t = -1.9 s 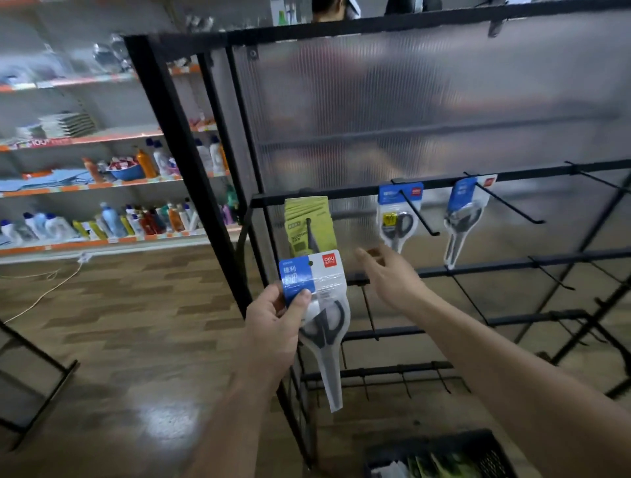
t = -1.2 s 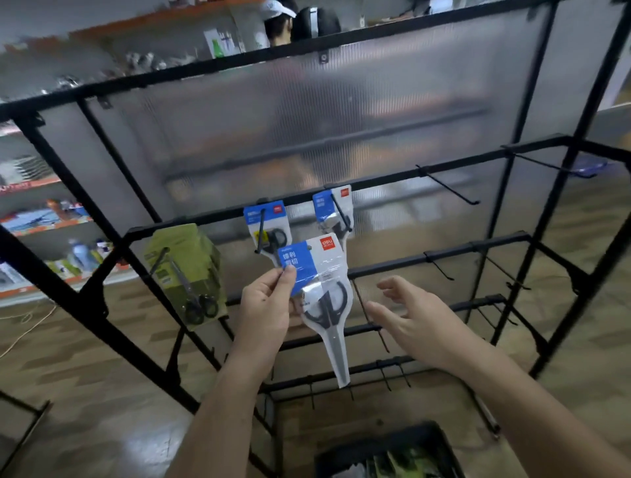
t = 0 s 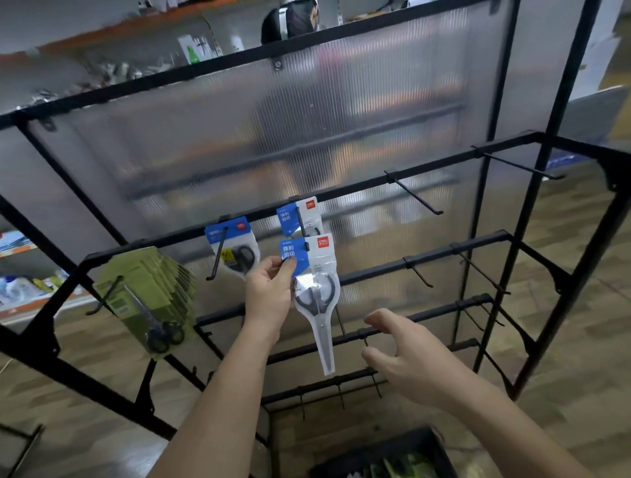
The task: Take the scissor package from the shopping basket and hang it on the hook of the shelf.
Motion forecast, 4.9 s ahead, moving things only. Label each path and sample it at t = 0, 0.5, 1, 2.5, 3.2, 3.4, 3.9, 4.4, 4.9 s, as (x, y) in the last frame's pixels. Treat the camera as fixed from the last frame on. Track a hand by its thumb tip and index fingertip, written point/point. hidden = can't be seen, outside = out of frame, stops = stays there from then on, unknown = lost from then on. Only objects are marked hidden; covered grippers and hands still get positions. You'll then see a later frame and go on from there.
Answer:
blue and white scissor package: (315, 293) (309, 235) stops
left hand: (292, 258)/(298, 262) (288, 224)/(291, 241) (298, 280)/(294, 269) outside outside/(354, 468) outside/(338, 458) outside outside outside
right hand: (360, 343)/(359, 309) (325, 335)/(337, 307) (350, 348)/(356, 314) outside/(354, 476) outside/(429, 470) outside/(407, 457) outside outside outside

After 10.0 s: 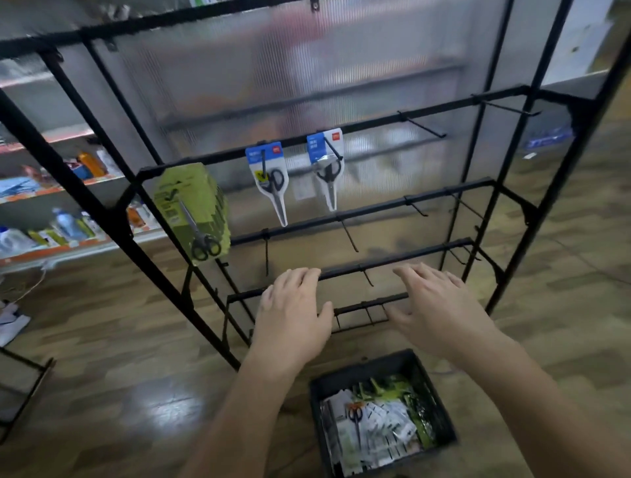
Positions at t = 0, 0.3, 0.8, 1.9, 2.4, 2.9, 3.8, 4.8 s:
white and orange scissor package: (356, 424) (356, 424) (356, 424) (356, 424) (362, 430) (346, 389) (322, 251) (406, 211)
white and orange scissor package: hidden hidden hidden (375, 412) (376, 423) (386, 386) (424, 296) (496, 222)
left hand: (328, 293)/(318, 262) (329, 354)/(320, 316) (374, 370)/(360, 331) (355, 421)/(350, 409) (358, 417)/(357, 406) (335, 389)/(328, 385) (341, 292)/(334, 261) (414, 243)/(404, 222)
right hand: (385, 299)/(390, 260) (393, 375)/(405, 330) (435, 376)/(435, 323) (384, 414)/(390, 408) (372, 427)/(377, 433) (399, 383)/(399, 379) (449, 284)/(423, 267) (503, 209)/(523, 190)

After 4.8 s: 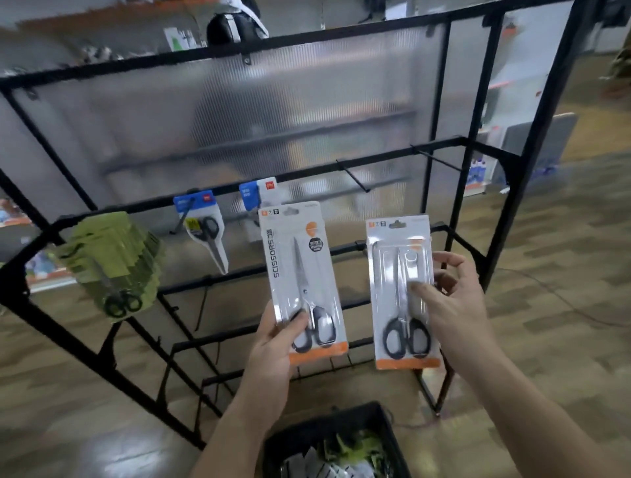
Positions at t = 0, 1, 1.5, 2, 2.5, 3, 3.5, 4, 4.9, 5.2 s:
white and orange scissor package: (303, 281) (357, 249) (360, 276) (352, 272) (367, 267) (362, 231) (369, 239) (372, 235) (357, 214) (345, 203)
white and orange scissor package: (402, 293) (409, 229) (412, 232) (412, 211) (402, 220) (393, 190) (375, 172) (375, 145) stops
left hand: (310, 318)/(304, 291) (362, 279)/(350, 261) (375, 302)/(351, 291) (369, 311)/(343, 288) (397, 290)/(362, 285) (376, 254)/(356, 253) (379, 272)/(365, 257) (386, 252)/(370, 252) (362, 231)/(362, 230) (349, 234)/(326, 234)
right hand: (410, 278)/(429, 258) (393, 223)/(396, 206) (397, 223)/(400, 204) (390, 213)/(390, 201) (388, 221)/(388, 208) (371, 205)/(372, 203) (361, 191)/(361, 192) (384, 209)/(390, 193) (390, 224)/(387, 213) (393, 231)/(386, 217)

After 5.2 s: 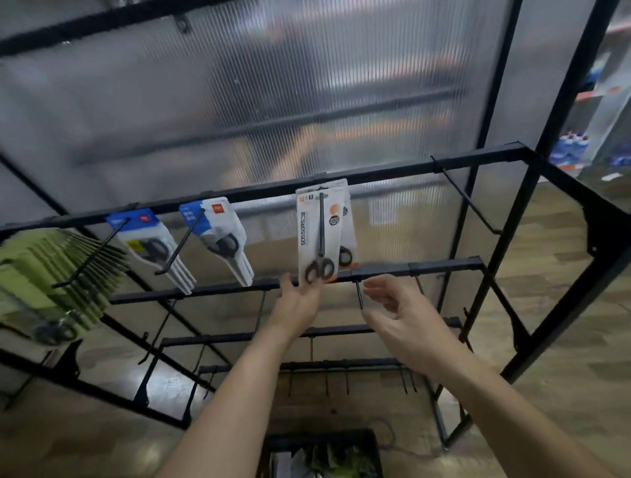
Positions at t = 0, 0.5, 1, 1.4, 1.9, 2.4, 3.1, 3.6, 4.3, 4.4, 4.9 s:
white and orange scissor package: (319, 237) (328, 219) stops
left hand: (317, 285)/(293, 274) (190, 385)/(187, 337) outside/(122, 459) outside outside outside outside outside (21, 465)/(63, 429) outside/(24, 455) (72, 386)/(96, 393)
right hand: (363, 308)/(359, 279) (260, 371)/(292, 319) outside/(254, 464) outside outside outside outside outside outside outside (279, 354)/(284, 351)

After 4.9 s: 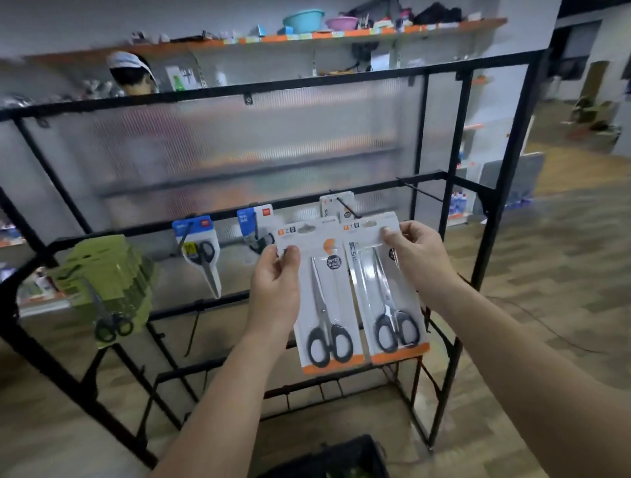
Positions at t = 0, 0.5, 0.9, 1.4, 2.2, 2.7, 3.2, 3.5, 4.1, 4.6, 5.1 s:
white and orange scissor package: (320, 296) (345, 273) (360, 268) (372, 256) (371, 264) (373, 258) (353, 230) (345, 226) (340, 229) stops
white and orange scissor package: (385, 288) (378, 257) (360, 224) (350, 210) (377, 194) (377, 194) hidden hidden hidden hidden hidden
left hand: (294, 244)/(306, 246) (316, 241)/(322, 244) (337, 240)/(344, 245) (349, 232)/(355, 234) (351, 237)/(357, 240) (351, 224)/(358, 236) (335, 201)/(337, 223) (330, 203)/(326, 219) (270, 351)/(258, 316) (249, 430)/(241, 376) (312, 477)/(296, 415)
right hand: (384, 225)/(379, 233) (371, 219)/(370, 230) (359, 207)/(359, 218) (353, 198)/(354, 203) (413, 245)/(405, 234) (410, 251)/(402, 238) (422, 269)/(414, 257) (408, 274)/(401, 260) (320, 350)/(319, 308) (308, 426)/(310, 366) (376, 476)/(370, 412)

